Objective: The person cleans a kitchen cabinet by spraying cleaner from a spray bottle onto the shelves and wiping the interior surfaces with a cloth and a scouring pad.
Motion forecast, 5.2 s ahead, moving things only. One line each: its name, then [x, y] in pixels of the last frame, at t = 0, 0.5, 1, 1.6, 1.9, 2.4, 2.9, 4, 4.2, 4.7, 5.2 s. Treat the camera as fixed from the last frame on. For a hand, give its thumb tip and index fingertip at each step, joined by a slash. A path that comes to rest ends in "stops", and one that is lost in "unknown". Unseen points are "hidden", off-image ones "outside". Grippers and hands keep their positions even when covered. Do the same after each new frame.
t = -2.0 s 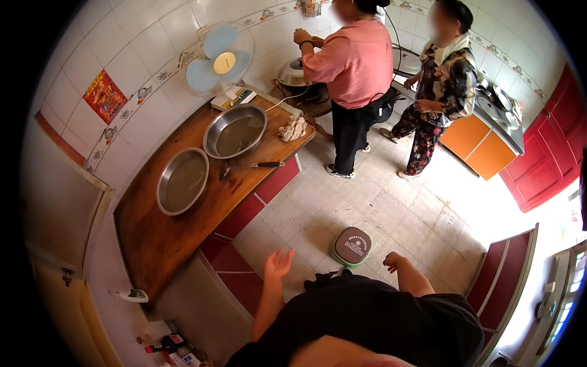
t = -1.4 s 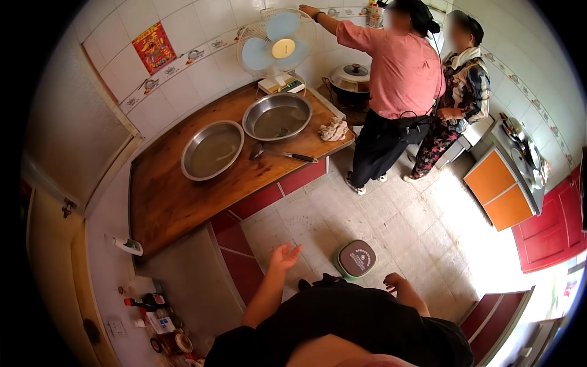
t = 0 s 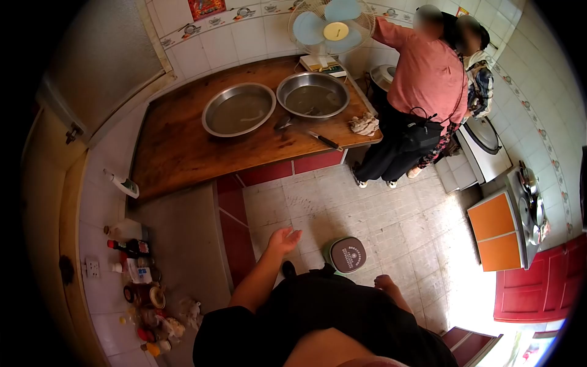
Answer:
left hand: [287, 229]/[291, 228] [285, 229]/[288, 228] [285, 229]/[289, 228] [280, 230]/[284, 229] [240, 216]/[243, 213] [166, 234]/[164, 233] [181, 228]/[180, 225] [216, 206]/[214, 204] [228, 173]/[224, 173] [253, 96]/[251, 95] [246, 99]/[245, 97]
right hand: [373, 288]/[373, 287] [373, 281]/[373, 283] [375, 282]/[376, 283] [373, 274]/[373, 274] [375, 278]/[375, 277] [372, 273]/[372, 275] [375, 283]/[376, 281] [377, 279]/[378, 277] [376, 272]/[377, 270] [341, 212]/[342, 211] [356, 222]/[357, 219]

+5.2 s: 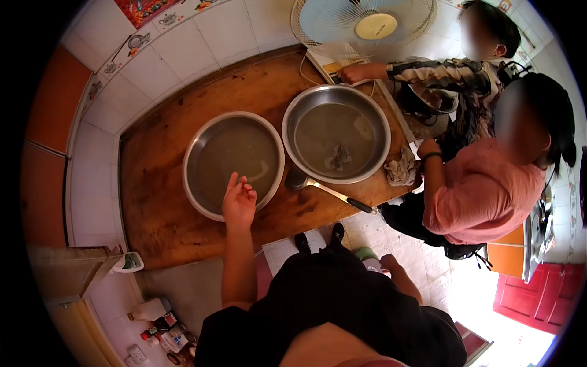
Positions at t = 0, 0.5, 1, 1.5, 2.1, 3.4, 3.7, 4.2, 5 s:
left hand: [239, 185]/[236, 173] [246, 185]/[244, 173] [254, 175]/[253, 164] [252, 180]/[251, 169] [264, 181]/[264, 169] [254, 239]/[254, 226] [261, 277]/[260, 265] [253, 308]/[251, 297] [222, 365]/[218, 359]
right hand: [380, 269]/[381, 266] [378, 235]/[378, 230] [380, 245]/[380, 244] [378, 243]/[378, 240] [378, 243]/[378, 245] [371, 269]/[372, 271] [376, 273]/[376, 275] [369, 282]/[370, 282] [325, 289]/[323, 287]

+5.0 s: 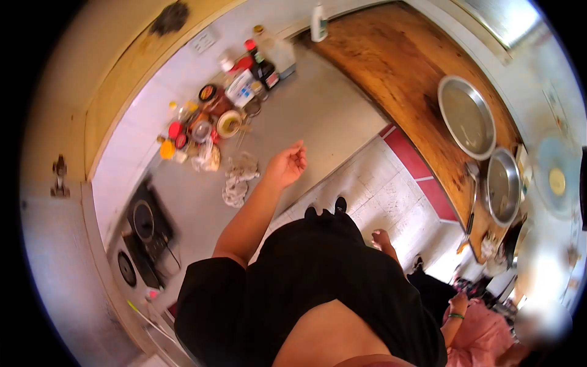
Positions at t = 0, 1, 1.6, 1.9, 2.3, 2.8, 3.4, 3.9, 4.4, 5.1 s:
white and green spray bottle: [319, 23] [319, 23] [319, 23] [319, 23] [319, 23] [319, 23] [319, 23] [319, 23] [317, 31] [307, 53]
grey cleaning cloth: [239, 181] [331, 151] [277, 114] [190, 55] outside outside outside [292, 125] [251, 176] [231, 184]
steel wool scouring pad: [171, 18] [171, 18] [171, 18] [171, 18] [171, 18] [122, 50] [94, 107] stops
left hand: [297, 150]/[301, 143] [359, 169]/[360, 167] [260, 132]/[251, 105] [205, 119]/[195, 106] [156, 57]/[143, 37] [118, 60]/[121, 45] [98, 73]/[79, 67] [282, 119]/[286, 116] [247, 179]/[227, 179] [304, 87]/[289, 47]
right hand: [372, 234]/[371, 231] [360, 164]/[364, 158] [300, 103]/[302, 97] [237, 56]/[236, 41] outside outside outside [311, 76]/[315, 70] [309, 12]/[315, 5] outside

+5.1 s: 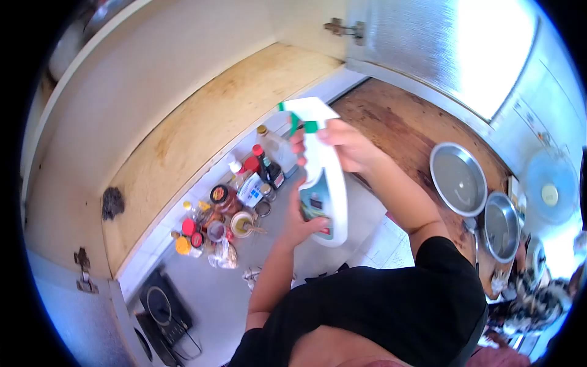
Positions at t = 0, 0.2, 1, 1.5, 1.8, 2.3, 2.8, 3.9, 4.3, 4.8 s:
white and green spray bottle: [322, 179] [315, 170] [291, 118] [321, 98] [326, 99] [276, 100] [160, 94] [64, 189] [78, 209] [183, 86]
steel wool scouring pad: [113, 203] [113, 203] [113, 203] [113, 203] [113, 203] [113, 203] [113, 203] [137, 287] [169, 299] [192, 298]
left hand: [328, 222]/[307, 176] [322, 214]/[300, 168] [295, 141]/[287, 119] [322, 118]/[313, 104] [324, 117]/[321, 104] [286, 127]/[283, 111] [252, 256]/[242, 242] [144, 299]/[133, 294] [172, 304]/[160, 297] [195, 302]/[185, 295]
right hand: [320, 135]/[297, 124] [288, 122]/[274, 115] [241, 72]/[249, 78] [295, 44]/[298, 52] [306, 46]/[307, 54] [228, 80]/[225, 65] [148, 104]/[146, 84] [68, 206]/[59, 197] [89, 230]/[78, 229] [167, 91]/[164, 76]

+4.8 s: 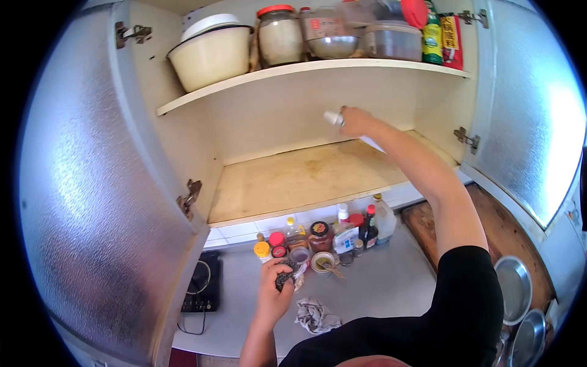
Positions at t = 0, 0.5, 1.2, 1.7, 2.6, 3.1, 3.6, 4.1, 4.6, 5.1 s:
white and green spray bottle: [358, 133] [446, 133] [461, 179] [410, 207] [256, 249] [226, 239] [239, 212] [278, 209] [345, 235] [376, 224]
steel wool scouring pad: [284, 279] [316, 276] [317, 282] [309, 289] [276, 302] [269, 306] [268, 311] [272, 307] [297, 299] [296, 297]
left hand: [289, 282]/[288, 271] [318, 283]/[319, 273] [318, 289]/[319, 279] [311, 296]/[311, 286] [280, 304]/[278, 293] [272, 311]/[270, 301] [272, 315]/[269, 306] [276, 312]/[274, 303] [297, 302]/[298, 293] [296, 302]/[297, 293]
right hand: [345, 129]/[344, 117] [436, 98]/[444, 104] [435, 149]/[442, 153] [386, 181]/[389, 185] [224, 221]/[229, 223] [203, 202]/[203, 203] [224, 161]/[227, 166] [268, 155]/[270, 163] [326, 197]/[329, 201] [375, 187]/[376, 190]

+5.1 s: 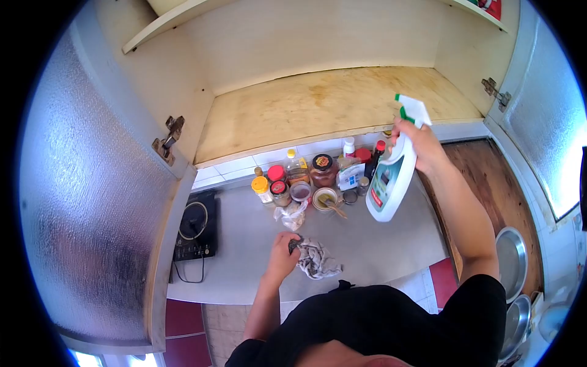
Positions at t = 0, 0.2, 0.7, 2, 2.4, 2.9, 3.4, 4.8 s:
white and green spray bottle: [395, 168] [409, 162] [430, 211] [432, 198] stops
grey cleaning cloth: [317, 260] [317, 260] [317, 260] [439, 160] [428, 84] [277, 95] [418, 76] [355, 25]
steel wool scouring pad: [295, 244] [302, 242] [350, 243] [359, 245] stops
left hand: [295, 250]/[296, 240] [302, 248]/[304, 238] [345, 251]/[347, 239] [332, 215]/[321, 193] [258, 165]/[253, 141] [254, 157]/[252, 143] [253, 157]/[248, 147] [253, 159]/[249, 147]
right hand: [395, 122]/[394, 126] [414, 122]/[410, 119] [431, 193]/[436, 186] [452, 143]/[447, 134] [426, 90]/[426, 75] [271, 116]/[269, 109] [417, 83]/[414, 75] [340, 40]/[338, 21]

